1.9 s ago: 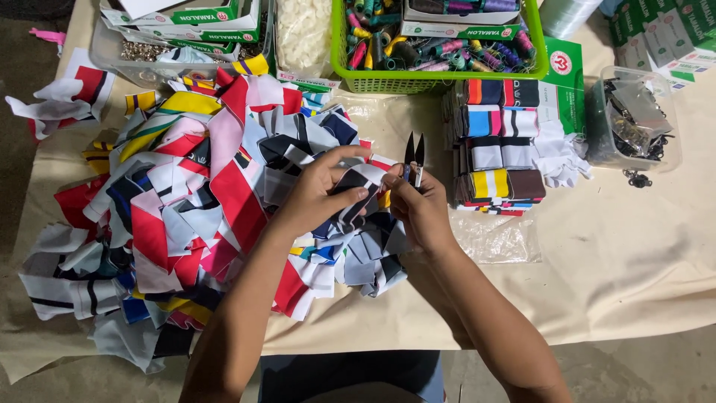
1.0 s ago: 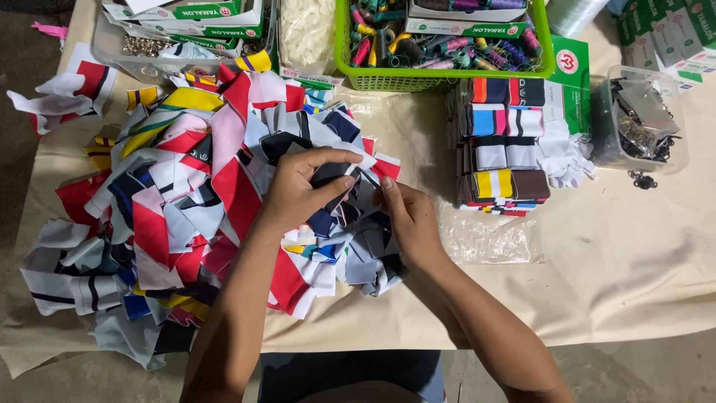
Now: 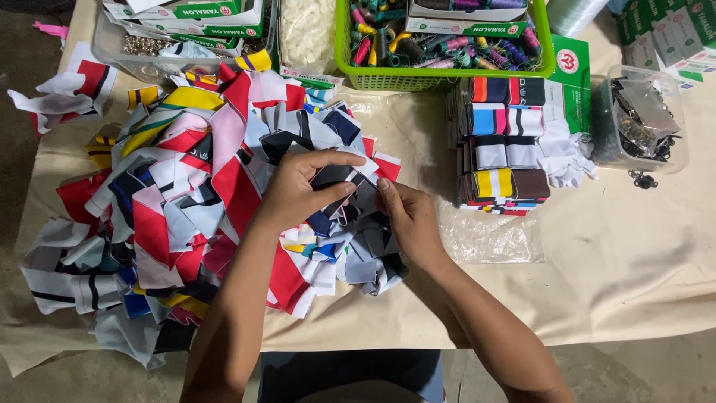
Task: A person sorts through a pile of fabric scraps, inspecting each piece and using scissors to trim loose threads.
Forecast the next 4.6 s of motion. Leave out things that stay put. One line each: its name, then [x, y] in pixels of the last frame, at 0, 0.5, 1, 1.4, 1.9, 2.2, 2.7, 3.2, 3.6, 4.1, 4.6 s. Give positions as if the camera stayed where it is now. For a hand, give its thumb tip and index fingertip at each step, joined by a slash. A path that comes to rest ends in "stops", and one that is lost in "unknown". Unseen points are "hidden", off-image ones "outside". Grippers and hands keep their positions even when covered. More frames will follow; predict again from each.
left hand: [356, 186]/[365, 160] [353, 188]/[363, 159] [353, 188]/[364, 158] [354, 189]/[364, 157] [358, 191]/[368, 159] [361, 196]/[373, 161] [361, 198]/[373, 161] [364, 200]/[376, 163] [363, 200]/[374, 162] [364, 204]/[375, 163] [364, 208]/[379, 164]

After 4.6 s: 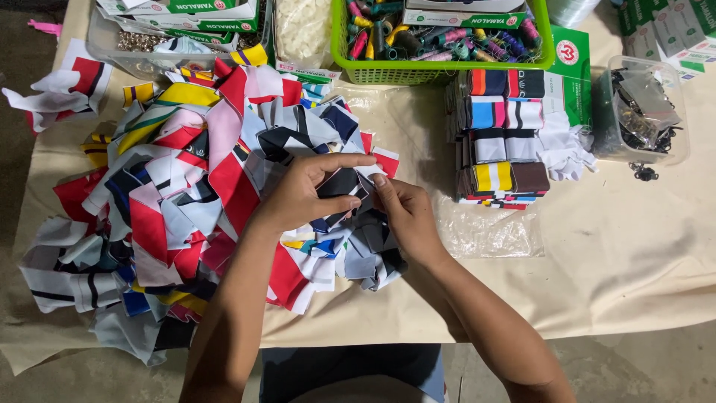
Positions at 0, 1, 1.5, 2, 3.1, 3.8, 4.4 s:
black thread snips: [370, 182] [371, 184] [370, 182] [369, 182] [371, 182] [417, 158] [614, 109]
left hand: [363, 203]/[378, 159] [364, 213]/[382, 157] [362, 211]/[380, 154] [365, 211]/[381, 154] [362, 213]/[379, 157] [373, 205]/[389, 155] [363, 172]/[366, 138]
right hand: [376, 171]/[375, 213] [378, 170]/[377, 212] [377, 170]/[375, 212] [379, 173]/[376, 211] [380, 172]/[379, 212] [389, 163]/[392, 162] [590, 122]/[600, 139]

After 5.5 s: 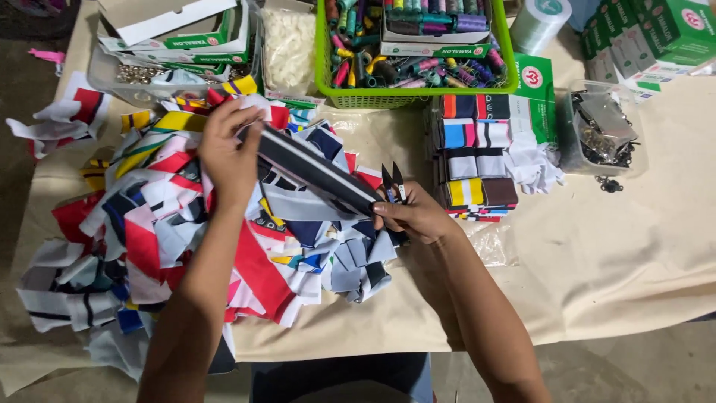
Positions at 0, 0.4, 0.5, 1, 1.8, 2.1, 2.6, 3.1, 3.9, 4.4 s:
black thread snips: [395, 190] [406, 205] [402, 204] [387, 202] [382, 196] [405, 183] [394, 186] [388, 187] [386, 190] [392, 181]
black fabric strip with white stripe: [319, 170] [289, 173] [316, 196] [325, 203] [340, 212] [325, 179] [314, 182] [309, 184] stops
left hand: [263, 123]/[239, 100] [181, 115]/[174, 108] [201, 112]/[179, 94] [367, 210]/[359, 215] [354, 197]/[346, 205] [254, 132]/[260, 144] [357, 205]/[355, 163] [368, 205]/[361, 210] [355, 200]/[353, 197] [353, 204]/[365, 199]
right hand: [370, 208]/[380, 215] [388, 233]/[394, 230] [388, 233]/[394, 231] [367, 220]/[379, 227] [363, 216]/[376, 220] [376, 199]/[382, 205] [380, 203]/[381, 207] [371, 198]/[377, 210] [359, 202]/[361, 204] [366, 197]/[370, 190]

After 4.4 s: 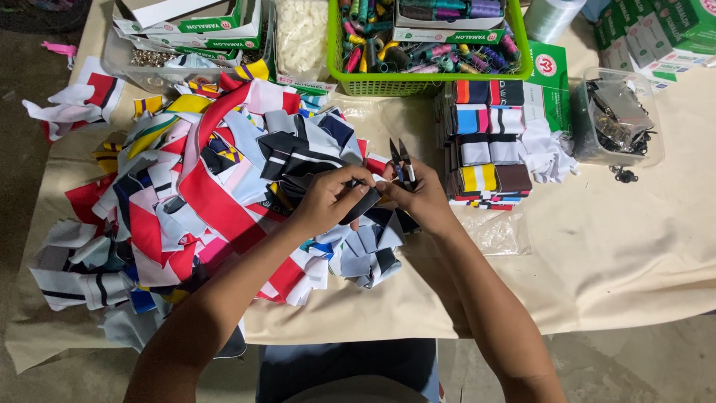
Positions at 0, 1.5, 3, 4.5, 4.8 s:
black fabric strip with white stripe: [315, 170] [318, 169] [316, 169] [349, 190] [344, 186]
left hand: [365, 187]/[377, 183] [372, 197]/[379, 201] [374, 193]/[381, 157] [360, 180]/[369, 163] [349, 170]/[356, 154]
right hand: [377, 183]/[381, 176] [376, 179]/[379, 185] [377, 167]/[380, 177] [387, 164]/[376, 178] [406, 154]/[395, 188]

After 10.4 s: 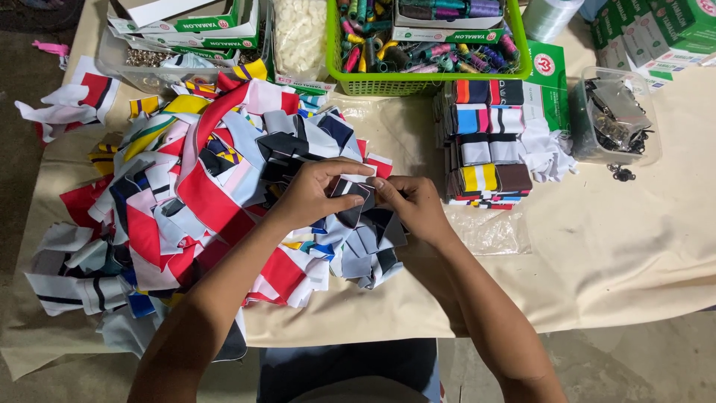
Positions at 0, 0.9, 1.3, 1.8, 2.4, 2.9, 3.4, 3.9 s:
black thread snips: [370, 186] [370, 189] [369, 189] [369, 189] [382, 170] [411, 172] [383, 178] [479, 157]
black fabric strip with white stripe: [350, 197] [353, 200] [354, 200] [354, 200] [339, 190] [349, 185] [340, 179] [348, 192]
small white fabric scrap: hidden hidden hidden hidden [349, 154] [350, 155] [365, 169] [453, 130]
left hand: [362, 201]/[373, 171] [367, 207]/[379, 176] [369, 208]/[379, 176] [369, 208]/[380, 177] [355, 180]/[358, 148] [356, 159]/[357, 145] [372, 184]/[376, 145] [363, 174]/[360, 144]
right hand: [374, 177]/[377, 205] [371, 181]/[376, 208] [371, 182]/[379, 211] [372, 180]/[379, 211] [399, 159]/[394, 195] [388, 160]/[390, 179] [375, 182]/[375, 170] [466, 147]/[468, 136]

